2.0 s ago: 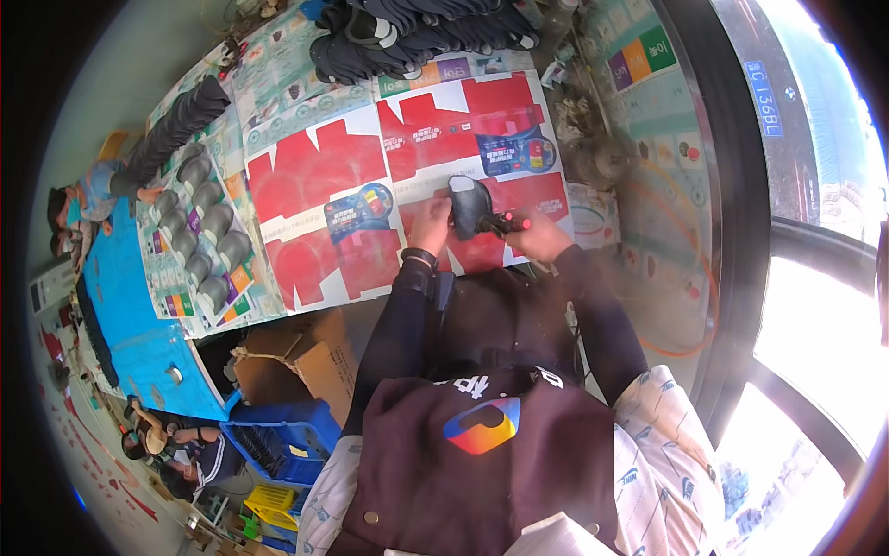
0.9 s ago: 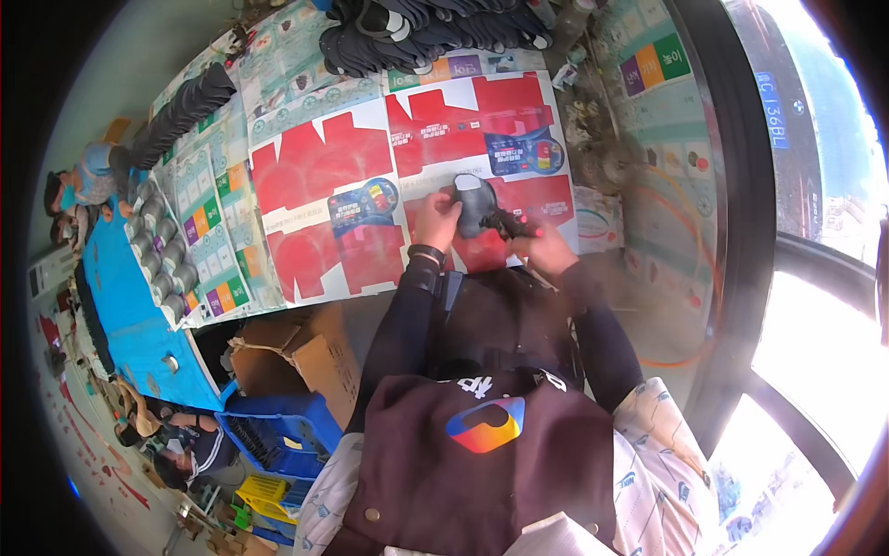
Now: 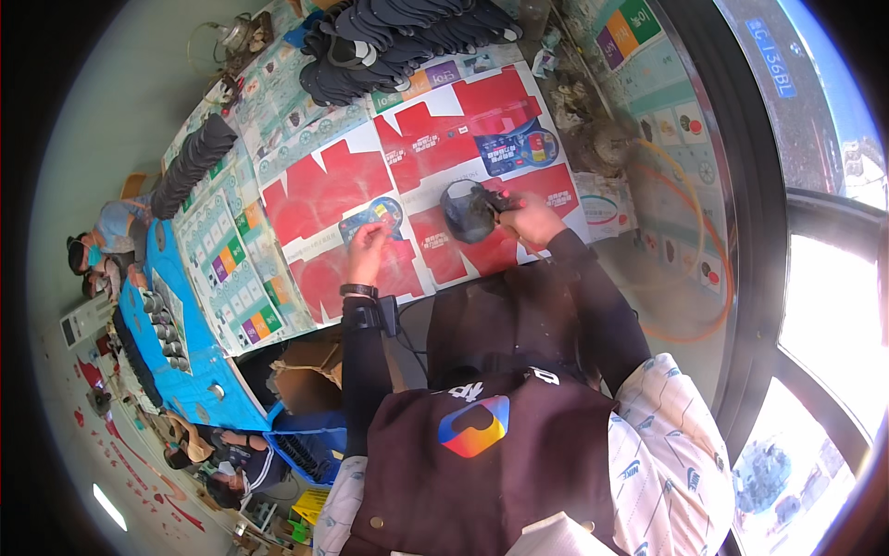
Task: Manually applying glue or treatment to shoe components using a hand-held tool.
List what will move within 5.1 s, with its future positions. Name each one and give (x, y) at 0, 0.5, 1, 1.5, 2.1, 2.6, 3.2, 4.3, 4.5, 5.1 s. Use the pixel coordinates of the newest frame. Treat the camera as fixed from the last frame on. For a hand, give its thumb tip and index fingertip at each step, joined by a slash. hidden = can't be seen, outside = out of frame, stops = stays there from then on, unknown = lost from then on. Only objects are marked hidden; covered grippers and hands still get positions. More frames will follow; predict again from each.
black spray gun with red knobs: (496, 200) (493, 211) (527, 207) (521, 202) (437, 238) (454, 253) (475, 301) (473, 284) (452, 260) (386, 264)
black shoe piece with white patch: (468, 211) (468, 211) (464, 212) (268, 227) (203, 266) (216, 209) stops
black shoe piece with white patch: hidden hidden hidden hidden hidden hidden hidden (294, 181) (290, 298) (337, 278)
left hand: (383, 225)/(384, 223) (408, 208)/(409, 206) (453, 212)/(450, 216) (279, 243)/(283, 237) (211, 282)/(212, 271) (244, 208)/(244, 212) (315, 86)/(311, 66) (285, 168)/(282, 161) (279, 284)/(276, 278) (323, 280)/(319, 279)
right hand: (502, 216)/(501, 213) (501, 220)/(499, 214) (528, 224)/(523, 210) (529, 218)/(519, 208) (441, 253)/(437, 243) (448, 267)/(447, 247) (468, 316)/(470, 297) (468, 301)/(470, 281) (451, 279)/(453, 264) (392, 281)/(393, 258)

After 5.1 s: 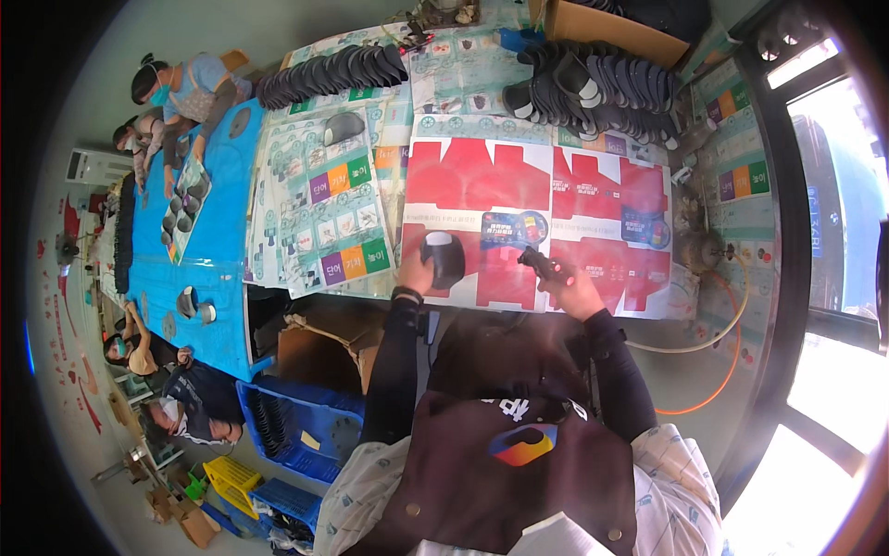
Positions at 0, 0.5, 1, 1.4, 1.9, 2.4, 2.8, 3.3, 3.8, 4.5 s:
black spray gun with red knobs: (542, 265) (470, 250) (475, 232) (483, 232) (484, 238) (490, 243) (476, 253) (480, 259) (476, 259) (468, 228)
black shoe piece with white patch: (443, 260) (447, 241) stops
left hand: (430, 255)/(421, 252) (442, 239)/(438, 235) (443, 238)/(445, 237) (443, 237)/(445, 236) (445, 237)/(448, 237) (445, 235)/(447, 236) (437, 232)/(441, 235) (441, 234)/(444, 236) (448, 240)/(439, 235) (389, 240)/(391, 241)
right hand: (545, 280)/(545, 263) (477, 258)/(479, 252) (478, 239)/(483, 236) (486, 241)/(490, 240) (487, 245)/(491, 241) (490, 250)/(495, 245) (478, 255)/(482, 248) (479, 262)/(483, 257) (480, 261)/(482, 256) (468, 237)/(472, 233)

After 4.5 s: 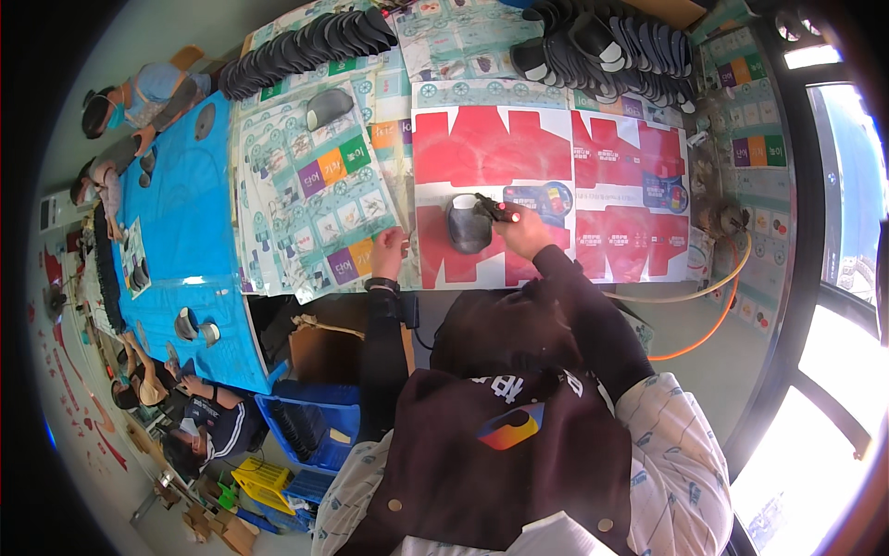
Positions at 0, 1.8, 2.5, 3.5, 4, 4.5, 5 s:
black spray gun with red knobs: (495, 210) (561, 218) (573, 244) (609, 281) (594, 258) (530, 251) (523, 232)
black shoe piece with white patch: (469, 222) (421, 201) (329, 142) stops
black shoe piece with white patch: (531, 58) (531, 58) (531, 58) (495, 167) (486, 234) stops
left hand: (400, 226)/(401, 226) (404, 203)/(399, 205) (327, 162)/(330, 151) (488, 146)/(491, 136) (458, 273)/(444, 260) (463, 234)/(452, 226) (481, 230)/(468, 219)
right hand: (497, 221)/(498, 214) (559, 234)/(556, 222) (571, 259)/(571, 245) (604, 295)/(604, 280) (594, 276)/(589, 255) (540, 263)/(537, 250) (525, 240)/(528, 235)

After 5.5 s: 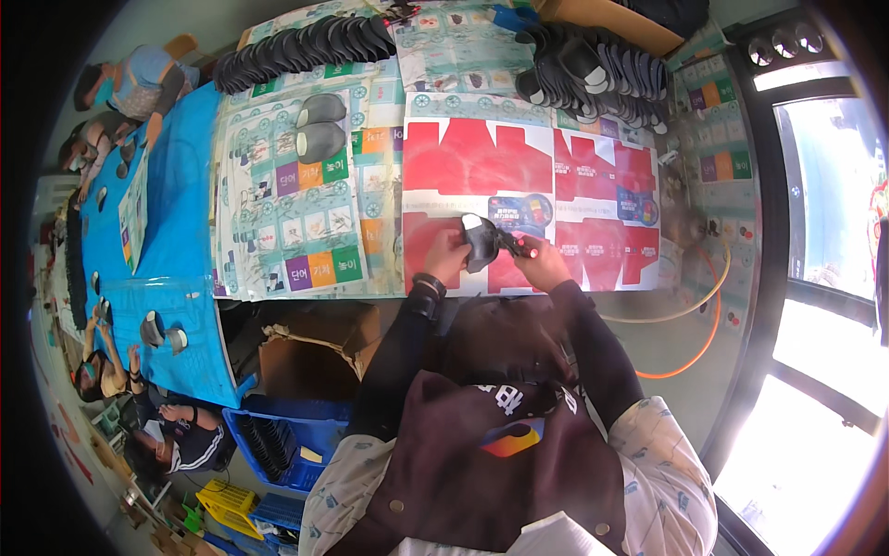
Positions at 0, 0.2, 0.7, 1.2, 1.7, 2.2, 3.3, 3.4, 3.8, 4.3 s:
black spray gun with red knobs: (514, 245) (515, 236) (521, 246) (517, 249) (521, 244) (512, 264) (507, 230) (508, 224) (504, 228) (502, 240)
left hand: (468, 241)/(458, 231) (470, 242)/(461, 230) (465, 240)/(457, 230) (459, 240)/(454, 232) (468, 239)/(462, 232) (475, 240)/(461, 234) (402, 263)/(398, 257) (388, 265)/(384, 259) (397, 254)/(395, 250) (413, 245)/(412, 242)
right hand: (516, 248)/(519, 244) (518, 246)/(520, 243) (524, 252)/(526, 247) (518, 256)/(518, 251) (526, 254)/(525, 246) (518, 267)/(519, 262) (510, 238)/(513, 243) (511, 234)/(513, 239) (509, 237)/(509, 238) (506, 248)/(502, 241)

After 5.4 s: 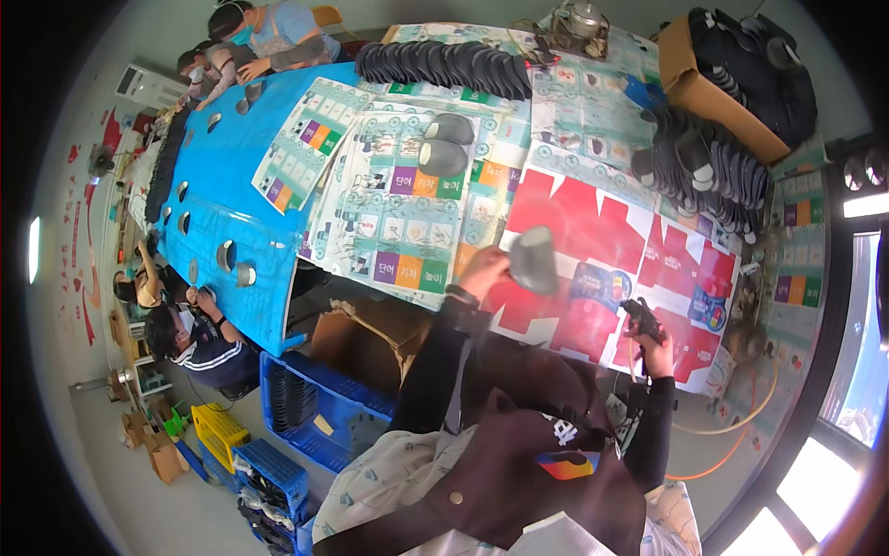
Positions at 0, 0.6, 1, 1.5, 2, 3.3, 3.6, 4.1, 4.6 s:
black spray gun with red knobs: (642, 320) (651, 328) (659, 336) (673, 364) (678, 330) (616, 299) (623, 303) (626, 308) (617, 317)
black shoe piece with white patch: (533, 260) (436, 194) stops
black shoe piece with white patch: (645, 167) (645, 167) (645, 167) (639, 158) (555, 227) (589, 288) stops
left hand: (509, 256)/(508, 255) (434, 217)/(428, 216) (585, 196)/(583, 185) (645, 152)/(648, 151) (543, 213)/(543, 198) (576, 283)/(571, 276) stops
right hand: (640, 332)/(635, 321) (647, 341)/(644, 332) (653, 345)/(655, 333) (669, 374)/(670, 362) (675, 343)/(674, 326) (621, 305)/(622, 298) (628, 309)/(629, 303) (629, 314)/(630, 311) (623, 320)/(622, 313)

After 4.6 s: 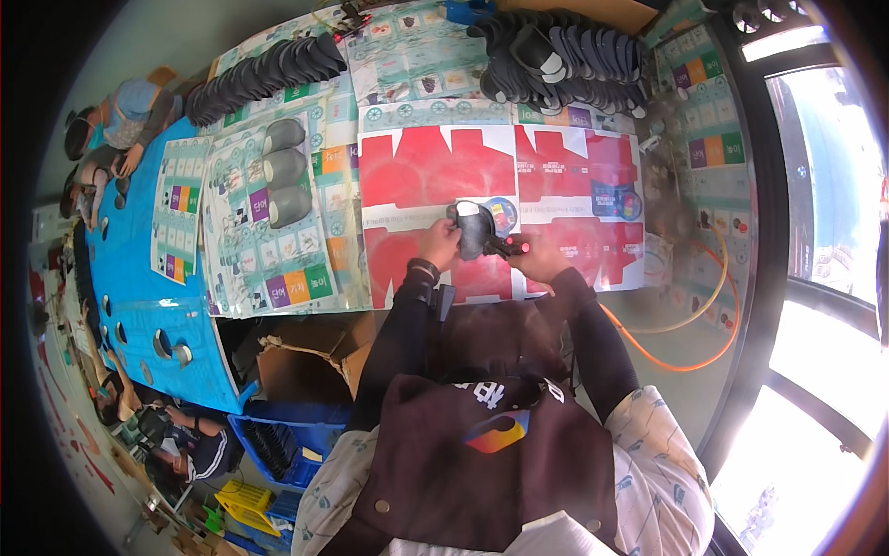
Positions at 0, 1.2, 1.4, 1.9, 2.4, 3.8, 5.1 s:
black spray gun with red knobs: (504, 247) (509, 239) (504, 233) (503, 219) (496, 233) (549, 239) (589, 317)
black shoe piece with white patch: (472, 229) (471, 229) (470, 229) (473, 229) (473, 229) (327, 233) (296, 235)
left hand: (459, 227)/(453, 222) (461, 227)/(449, 220) (454, 227)/(444, 219) (398, 236)/(396, 234) (406, 229)/(406, 226) (325, 251)/(318, 247) (500, 84)/(501, 81)
right hand: (511, 248)/(510, 242) (512, 255)/(510, 255) (505, 243)/(504, 241) (504, 231)/(506, 234) (501, 241)/(505, 244) (553, 254)/(545, 246) (582, 326)/(583, 310)

